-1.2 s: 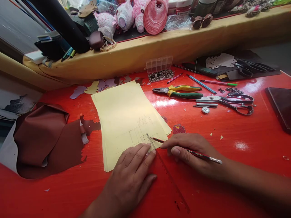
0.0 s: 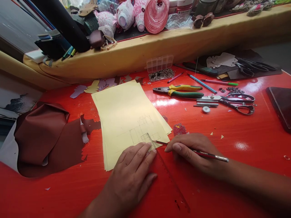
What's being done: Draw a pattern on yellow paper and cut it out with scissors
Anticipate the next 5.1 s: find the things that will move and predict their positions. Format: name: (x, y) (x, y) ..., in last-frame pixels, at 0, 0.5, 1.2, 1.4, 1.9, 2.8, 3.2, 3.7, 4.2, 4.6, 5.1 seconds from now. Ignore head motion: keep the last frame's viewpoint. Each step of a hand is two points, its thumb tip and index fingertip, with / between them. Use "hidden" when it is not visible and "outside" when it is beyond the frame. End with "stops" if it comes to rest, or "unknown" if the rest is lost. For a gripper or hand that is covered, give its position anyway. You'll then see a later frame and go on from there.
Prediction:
red pencil: (191, 151) (199, 149) (198, 148) (196, 149) (195, 149) (193, 150) (193, 150) (191, 151) (189, 151) stops
clear plastic ruler: (164, 174) (161, 179) (158, 179) (158, 179) (153, 176) (149, 175) (149, 175) (149, 175) (151, 175) stops
left hand: (152, 169)/(156, 151) (153, 169)/(154, 155) (150, 167)/(152, 155) (149, 167)/(152, 154) (146, 165)/(153, 152) (145, 165)/(151, 149) (145, 164)/(151, 150) (146, 164)/(151, 149) stops
right hand: (171, 144)/(171, 159) (178, 140)/(177, 160) (177, 140)/(176, 157) (176, 142)/(173, 157) (174, 142)/(171, 156) (173, 144)/(172, 158) (173, 144)/(171, 157) (172, 146)/(166, 155) (172, 149)/(164, 153) stops

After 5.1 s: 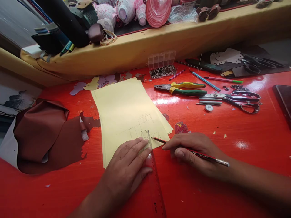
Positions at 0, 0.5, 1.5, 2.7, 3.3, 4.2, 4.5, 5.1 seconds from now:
clear plastic ruler: (152, 173) (153, 173) (153, 174) (152, 174) (153, 174) (152, 177) (156, 176) (163, 169)
right hand: (172, 149)/(164, 152) (172, 149)/(164, 152) (172, 149)/(164, 151) (170, 148)/(161, 151) (174, 149)/(169, 159) (175, 148)/(170, 159) (176, 148)/(169, 157) (175, 147)/(169, 157)

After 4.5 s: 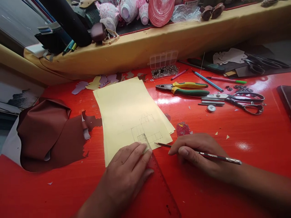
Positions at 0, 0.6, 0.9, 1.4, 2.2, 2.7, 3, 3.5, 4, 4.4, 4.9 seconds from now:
red pencil: (198, 153) (198, 152) (198, 152) (192, 152) (184, 152) (182, 153) (182, 153) (182, 153) (181, 153) (189, 155) (201, 154)
clear plastic ruler: (158, 176) (165, 169) (166, 168) (166, 168) stops
right hand: (178, 148)/(171, 157) (177, 148)/(171, 157) (177, 148)/(171, 156) (174, 151)/(165, 154) (168, 153)/(157, 152) (167, 156)/(155, 153) (168, 156)/(156, 153) (167, 157)/(155, 154) (167, 156)/(156, 154) (169, 153)/(167, 160) (180, 147)/(176, 159)

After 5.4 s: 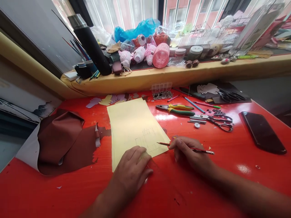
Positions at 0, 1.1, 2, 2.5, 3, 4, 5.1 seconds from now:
red pencil: (186, 148) (184, 145) (159, 130) (158, 134) (166, 134) (173, 137) (171, 144)
clear plastic ruler: (161, 179) (158, 181) (144, 189) (122, 199) (124, 190) (106, 126) (113, 115)
stack of yellow paper sheets: (135, 131) (139, 137) (139, 142) (145, 161) (147, 156) (150, 151) (147, 143)
left hand: (149, 165)/(151, 158) (135, 162)/(144, 155) (144, 160)/(146, 142) (135, 182)/(146, 162) (129, 166)/(139, 156) (112, 141)/(122, 133) (135, 147)/(137, 137)
right hand: (175, 139)/(170, 150) (174, 136)/(170, 144) (151, 121)/(148, 132) (151, 124)/(147, 135) (157, 125)/(155, 134) (164, 126)/(160, 135) (158, 135)/(159, 149)

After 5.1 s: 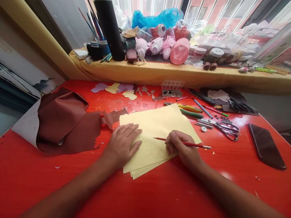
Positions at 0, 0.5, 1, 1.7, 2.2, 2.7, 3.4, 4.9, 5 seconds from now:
red pencil: (182, 143) (179, 147) (178, 147) stops
right hand: (170, 132)/(167, 145) (163, 137)/(159, 150) (161, 137)/(160, 151) (160, 137)/(160, 151) (160, 138)/(159, 151) (161, 138)/(160, 151) (161, 138)/(160, 151) (159, 139)/(158, 150) (159, 138)/(158, 150)

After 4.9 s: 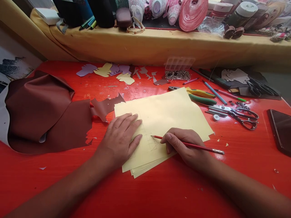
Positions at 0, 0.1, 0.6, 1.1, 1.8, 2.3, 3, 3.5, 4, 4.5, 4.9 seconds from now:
red pencil: (187, 144) (187, 144) (190, 145) (190, 145) (189, 146) (190, 146) (194, 146) (193, 146) (195, 146) (199, 146) (196, 147)
right hand: (164, 133)/(162, 146) (165, 132)/(163, 146) (166, 132)/(165, 147) (166, 133)/(165, 149) (166, 135)/(164, 150) (166, 134)/(164, 149) (169, 132)/(168, 149) (169, 133)/(168, 150) (170, 133)/(170, 151) (173, 131)/(171, 149) (170, 134)/(169, 152)

